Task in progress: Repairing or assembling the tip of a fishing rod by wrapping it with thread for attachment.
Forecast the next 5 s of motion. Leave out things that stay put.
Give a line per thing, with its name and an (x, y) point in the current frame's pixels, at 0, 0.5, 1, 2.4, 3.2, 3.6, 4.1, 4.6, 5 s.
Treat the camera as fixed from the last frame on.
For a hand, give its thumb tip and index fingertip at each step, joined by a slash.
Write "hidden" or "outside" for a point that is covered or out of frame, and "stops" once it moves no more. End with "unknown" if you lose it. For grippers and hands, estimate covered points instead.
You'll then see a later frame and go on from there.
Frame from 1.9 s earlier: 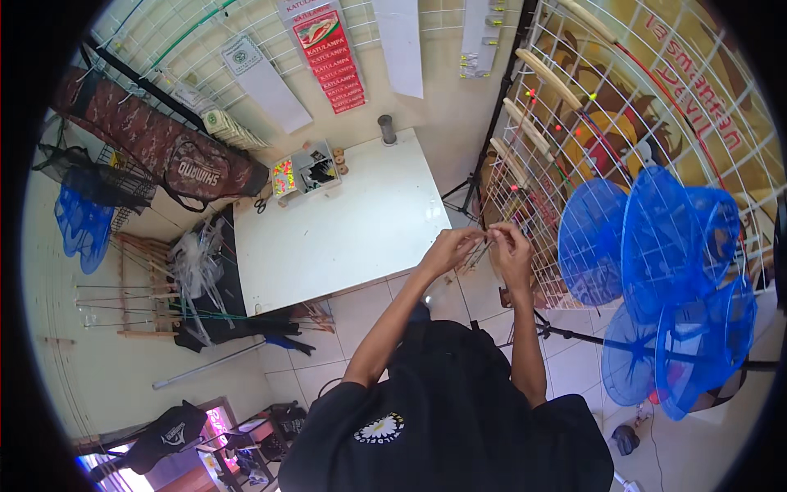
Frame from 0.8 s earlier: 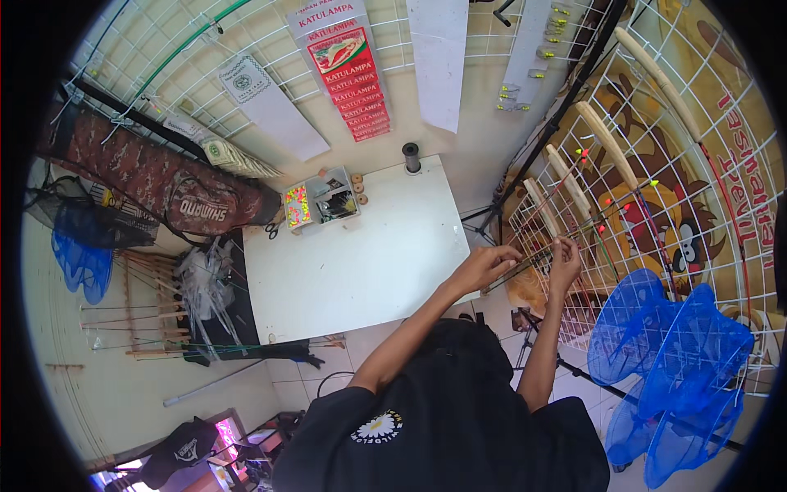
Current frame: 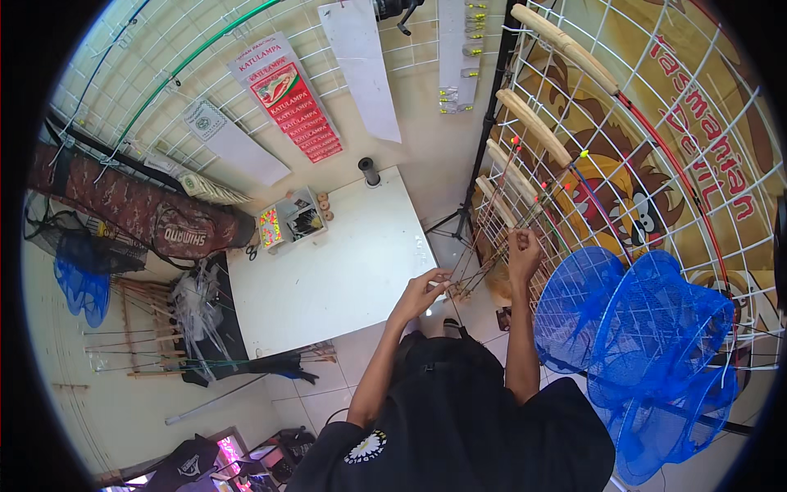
bunch of thin wooden-handled rods with bright tips: (513, 236) (516, 239) (518, 238) (476, 275) stops
bunch of thin green rods: (231, 363) (231, 363) (231, 363) (204, 369) stops
left hand: (449, 284)/(451, 273) (436, 297)/(437, 287) (425, 304)/(425, 294) (224, 367)/(219, 370) (220, 362)/(218, 361) (216, 354)/(213, 354) stops
right hand: (512, 231)/(516, 234) (517, 234)/(523, 228) (519, 243)/(535, 227) (322, 318)/(325, 308) (315, 330)/(316, 320) (247, 345)/(241, 335) (210, 349)/(203, 344) (221, 356)/(215, 350) (215, 348)/(207, 338)

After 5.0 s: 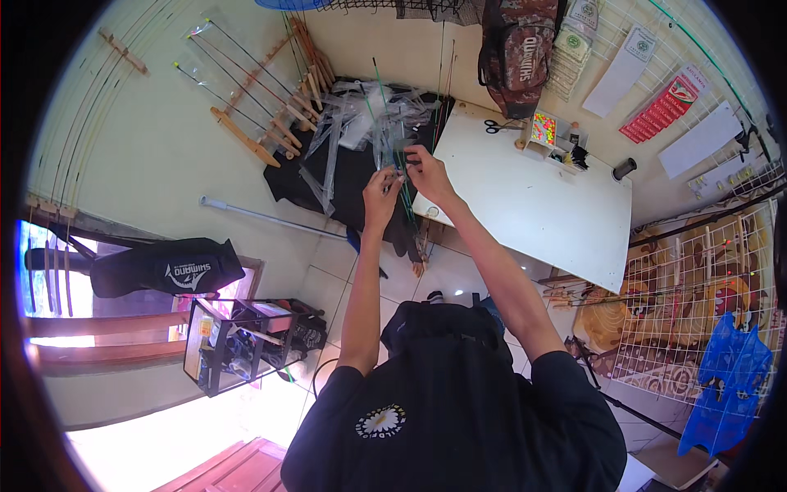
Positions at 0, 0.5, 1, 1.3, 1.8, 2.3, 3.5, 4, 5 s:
green fishing rod with wooden handle: hidden hidden (403, 162) (398, 160) (411, 158) (463, 184) (566, 181) (592, 136) (603, 120)
left hand: (401, 178)/(397, 173) (401, 177)/(398, 175) (397, 175)/(395, 172) (399, 176)/(398, 173) (400, 174)/(399, 172) (409, 171)/(403, 164) (536, 227)/(540, 215) (626, 109)/(621, 84) (596, 160)/(594, 147)
right hand: (409, 168)/(409, 151) (406, 160)/(408, 154) (407, 162)/(410, 158) (404, 166)/(404, 160) (414, 168)/(409, 157) (463, 189)/(465, 190) (556, 218)/(558, 199) (527, 241)/(523, 234) (579, 180)/(579, 169)

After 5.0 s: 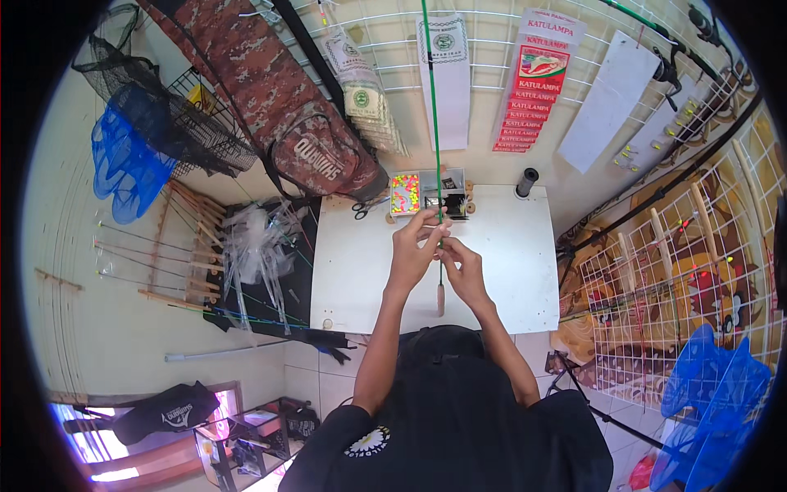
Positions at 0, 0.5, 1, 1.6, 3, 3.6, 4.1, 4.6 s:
green fishing rod with wooden handle: (438, 172) (445, 146) (444, 152) (451, 165) stops
small wooden thread spool: hidden (470, 202) (470, 202) (471, 214) (472, 268) (464, 260) (464, 261) (474, 266)
left hand: (443, 230)/(439, 212) (448, 219)/(444, 202) (445, 224)/(435, 200) (417, 256)/(422, 246) (466, 291)/(463, 268) (451, 285)/(449, 266) (448, 287)/(450, 267) (453, 293)/(456, 275)
right hand: (440, 254)/(437, 240) (448, 256)/(444, 247) (459, 261)/(456, 243) (470, 231)/(472, 210) (467, 289)/(480, 279) (472, 278)/(479, 273) (473, 281)/(477, 275) (480, 284)/(479, 270)

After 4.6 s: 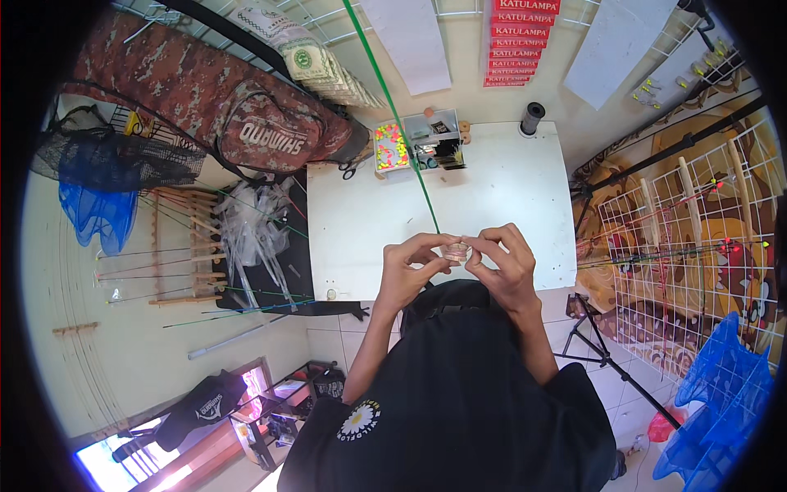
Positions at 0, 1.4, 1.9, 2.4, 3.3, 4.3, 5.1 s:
small wooden thread spool: (455, 252) (455, 250) (445, 250) (436, 253) (401, 243) (405, 242) (333, 268)
red rubber band: (456, 252) (462, 251) (460, 256) (458, 261) (469, 207) (451, 203) (451, 203)
left hand: (447, 263)/(449, 242) (452, 251)/(453, 244) (439, 244)/(444, 239) (434, 249)/(435, 240) (401, 244)/(399, 231) (411, 249)/(405, 230) (330, 261)/(333, 256)
right hand: (477, 253)/(473, 240) (473, 259)/(474, 263) (472, 264)/(470, 263) (480, 267)/(478, 269) (488, 227)/(484, 213) (489, 222)/(491, 221) (626, 211)/(624, 215)

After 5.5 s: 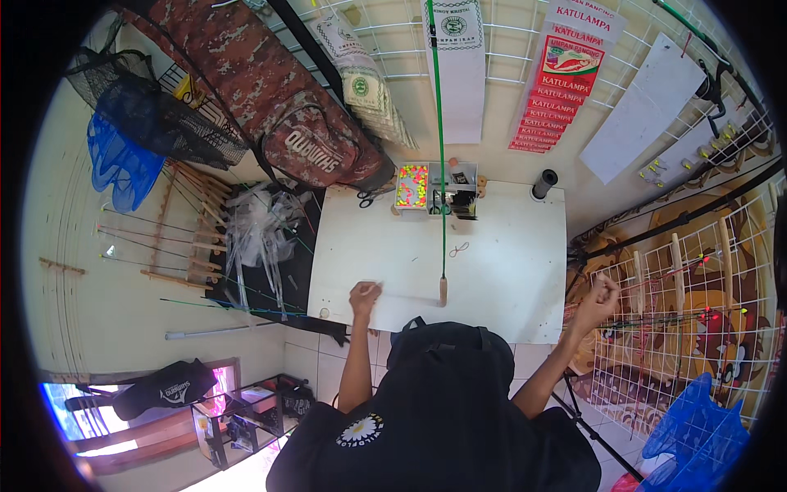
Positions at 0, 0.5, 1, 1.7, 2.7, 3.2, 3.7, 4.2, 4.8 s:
small wooden thread spool: (366, 289) hidden hidden hidden hidden (395, 289) stops
left hand: (378, 285)/(375, 286) (405, 279)/(397, 267) (445, 300)/(446, 293) (431, 291)/(434, 287) (433, 294)/(435, 286) (450, 315)/(456, 304) (454, 311)/(455, 306) (457, 308)/(459, 304) (448, 284)/(447, 285)
right hand: (601, 276)/(598, 279) (468, 292)/(469, 290) (454, 295)/(455, 292) (483, 278)/(485, 279) (486, 279)/(482, 274) (460, 303)/(469, 288) (457, 308)/(464, 298) (461, 307)/(464, 298) (451, 291)/(452, 290)

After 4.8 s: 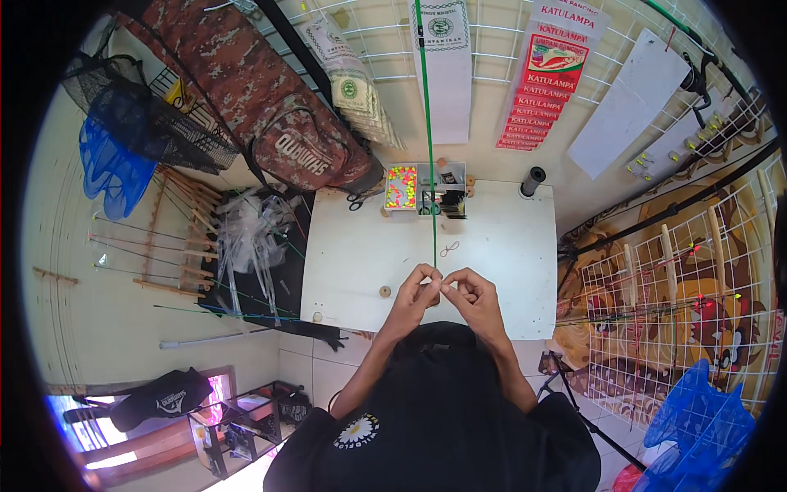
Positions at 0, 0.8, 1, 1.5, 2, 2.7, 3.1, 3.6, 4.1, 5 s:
left hand: (439, 282)/(438, 284) (426, 208)/(417, 185) (430, 205)/(424, 183) (428, 206)/(421, 186) (443, 233)/(441, 220) (437, 238)/(440, 223) (424, 215)/(417, 193) (435, 220)/(427, 200) stops
right hand: (442, 289)/(443, 288) (450, 216)/(451, 211) (447, 213)/(450, 207) (447, 214)/(454, 213) (450, 237)/(453, 232) (442, 241)/(443, 237) (445, 217)/(448, 214) (442, 209)/(445, 203) stops

